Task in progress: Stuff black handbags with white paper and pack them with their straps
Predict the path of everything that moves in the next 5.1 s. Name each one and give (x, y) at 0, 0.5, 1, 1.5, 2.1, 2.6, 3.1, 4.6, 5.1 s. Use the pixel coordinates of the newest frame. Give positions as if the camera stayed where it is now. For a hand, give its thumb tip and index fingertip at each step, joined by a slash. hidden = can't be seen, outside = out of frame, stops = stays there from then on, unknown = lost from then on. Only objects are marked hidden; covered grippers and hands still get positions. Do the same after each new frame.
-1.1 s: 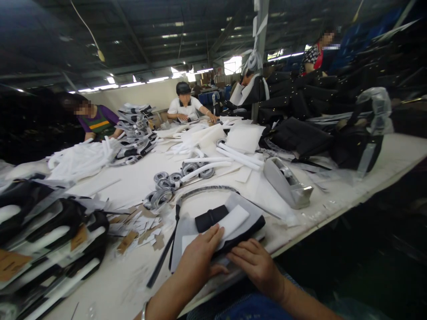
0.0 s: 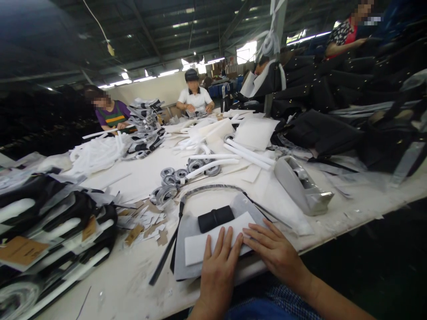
black handbag covered with white paper and foam: (219, 233) (219, 235) (215, 234) (204, 225) (200, 218) (200, 217) (200, 217) (208, 221) (207, 231)
thin white paper strip: hidden hidden hidden (256, 196) (248, 186) (248, 212) (249, 260) (234, 264) hidden
left hand: (229, 252)/(241, 235) (226, 254)/(242, 237) (226, 254)/(233, 235) (202, 242)/(209, 222) (198, 233)/(199, 213) (198, 233)/(199, 213) (198, 233)/(200, 212) (203, 238)/(218, 221) (216, 251)/(226, 238)
right hand: (257, 247)/(242, 240) (270, 245)/(267, 228) (258, 230)/(251, 222) (257, 209)/(255, 209) (252, 210)/(246, 206) (244, 231)/(238, 235) (239, 239)/(240, 214) (260, 184)/(257, 179) (216, 195)/(219, 193)

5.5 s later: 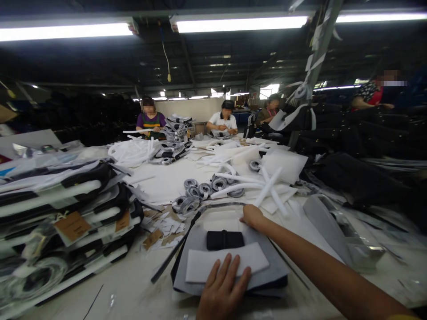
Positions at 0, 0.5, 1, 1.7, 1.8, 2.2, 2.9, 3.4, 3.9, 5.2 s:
thin white paper strip: hidden hidden hidden hidden hidden hidden (241, 218) (241, 216) (245, 232) (255, 260)

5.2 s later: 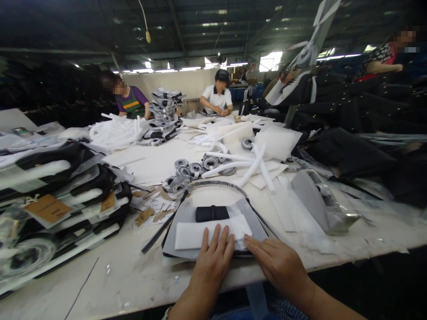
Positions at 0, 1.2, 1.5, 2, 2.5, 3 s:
thin white paper strip: (240, 231) (241, 230) (240, 231) (242, 232) (246, 246) (252, 285)
left hand: (232, 253)/(233, 237) (241, 258)/(246, 246) (241, 257)/(246, 246) (240, 258)/(246, 247) (239, 261)/(247, 246) (240, 262)/(247, 248)
right hand: (257, 250)/(243, 242) (242, 226)/(237, 222) (231, 215)/(225, 211) (239, 212)/(232, 209) (268, 297)/(252, 289) outside/(253, 310)

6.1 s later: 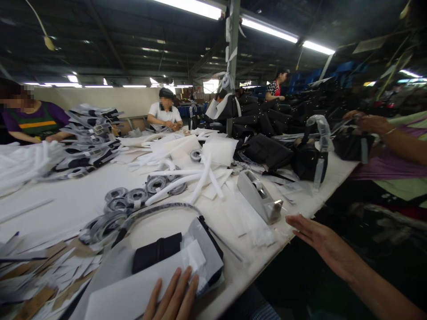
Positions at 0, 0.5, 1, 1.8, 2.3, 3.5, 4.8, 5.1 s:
thin white paper strip: hidden hidden (199, 254) (195, 257) (197, 263) (196, 258) (192, 252) (191, 254)
small piece of clear tape: (294, 216) (296, 218) (298, 230) (198, 262) (189, 256) (193, 254) hidden hidden
right hand: (299, 217)/(287, 218) (303, 218)/(294, 219) (298, 230)/(295, 229) (199, 282)/(209, 264) (191, 263)/(194, 249) (184, 249)/(171, 222) (199, 287)/(181, 270) (201, 285)/(183, 270)

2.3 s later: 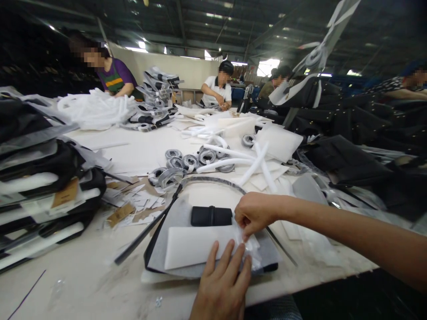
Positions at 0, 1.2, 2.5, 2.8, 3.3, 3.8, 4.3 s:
black handbag covered with white paper and foam: (209, 237) (209, 237) (215, 235) (215, 234) (220, 236) (221, 232) (218, 222)
thin white paper strip: (250, 244) (249, 240) (247, 232) (245, 234) (247, 242) (249, 234) (248, 199)
left hand: (252, 283)/(252, 259) (250, 283)/(256, 265) (211, 260)/(223, 252) (202, 241)/(205, 246) (179, 273)/(205, 241) (179, 282)/(212, 244) (188, 255)/(210, 233)
right hand: (245, 242)/(247, 230) (239, 226)/(225, 196) (253, 267)/(241, 244) (253, 266)/(242, 245) (238, 310)/(225, 291) (223, 319)/(225, 315) (242, 281)/(232, 271)

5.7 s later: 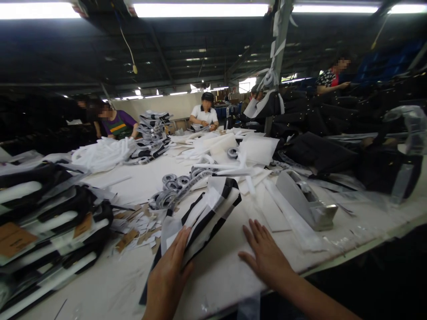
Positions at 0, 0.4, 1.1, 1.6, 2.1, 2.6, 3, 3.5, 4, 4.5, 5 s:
black handbag covered with white paper and foam: (199, 222) (196, 215) (220, 224) (227, 239) stops
thin white paper strip: (219, 197) (211, 189) (240, 209) (259, 232) hidden hidden hidden hidden hidden hidden hidden
thin white paper strip: (250, 298) (211, 290) (204, 250) (199, 220) (197, 226) (192, 216) (193, 220) (195, 218) (191, 205) (208, 263) (211, 249)
left hand: (181, 258)/(186, 228) (178, 257)/(176, 227) (195, 259)/(210, 242) (226, 264)/(234, 251) (229, 261)/(233, 253) (229, 259)/(232, 251) (230, 259)/(232, 251) (229, 257)/(231, 251) (228, 260)/(232, 251) (227, 262)/(223, 244) (225, 264)/(231, 251)
right hand: (239, 251)/(241, 226) (208, 258)/(205, 231) (252, 223)/(249, 227) (208, 213)/(211, 217) (190, 210)/(192, 211) (194, 198)/(193, 184) (187, 218)/(191, 220) (189, 210)/(201, 215) (191, 221)/(190, 221) (204, 242)/(201, 229) (203, 236)/(201, 236)

